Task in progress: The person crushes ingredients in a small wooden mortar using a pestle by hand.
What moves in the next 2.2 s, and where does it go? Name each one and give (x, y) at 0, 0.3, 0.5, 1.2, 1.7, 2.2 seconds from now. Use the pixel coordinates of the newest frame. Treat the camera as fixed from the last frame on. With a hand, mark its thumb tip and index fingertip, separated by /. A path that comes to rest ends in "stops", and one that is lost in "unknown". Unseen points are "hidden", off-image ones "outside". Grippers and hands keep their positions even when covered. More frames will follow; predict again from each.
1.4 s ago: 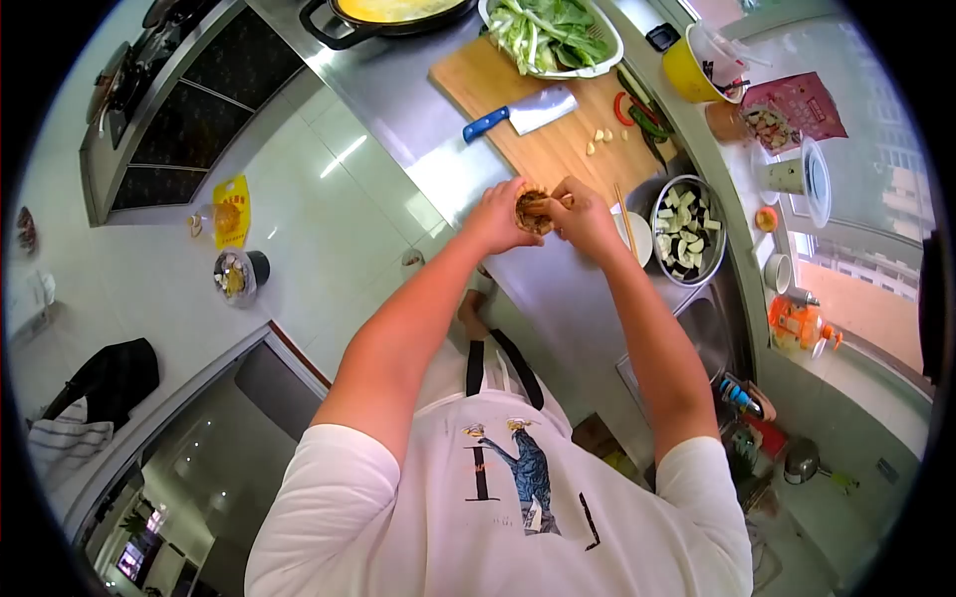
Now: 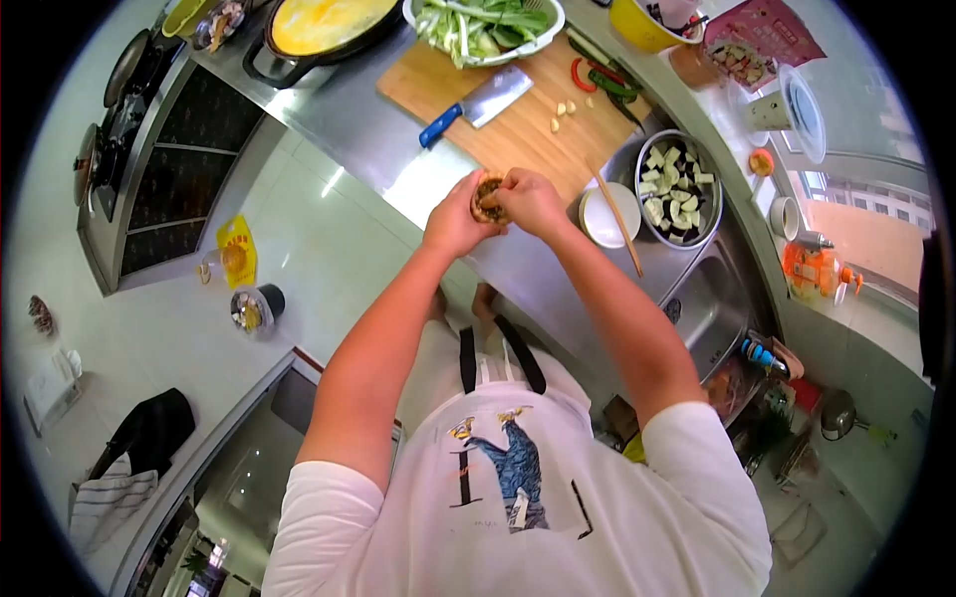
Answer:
left hand: (507, 241)/(481, 179) (505, 229)/(478, 169) (505, 233)/(476, 173) (506, 234)/(480, 172) (507, 223)/(483, 161) (461, 224)/(436, 179)
right hand: (492, 201)/(504, 200) (494, 203)/(505, 198) (506, 193)/(514, 188) (497, 201)/(505, 200) (507, 195)/(516, 195) (533, 188)/(544, 185)

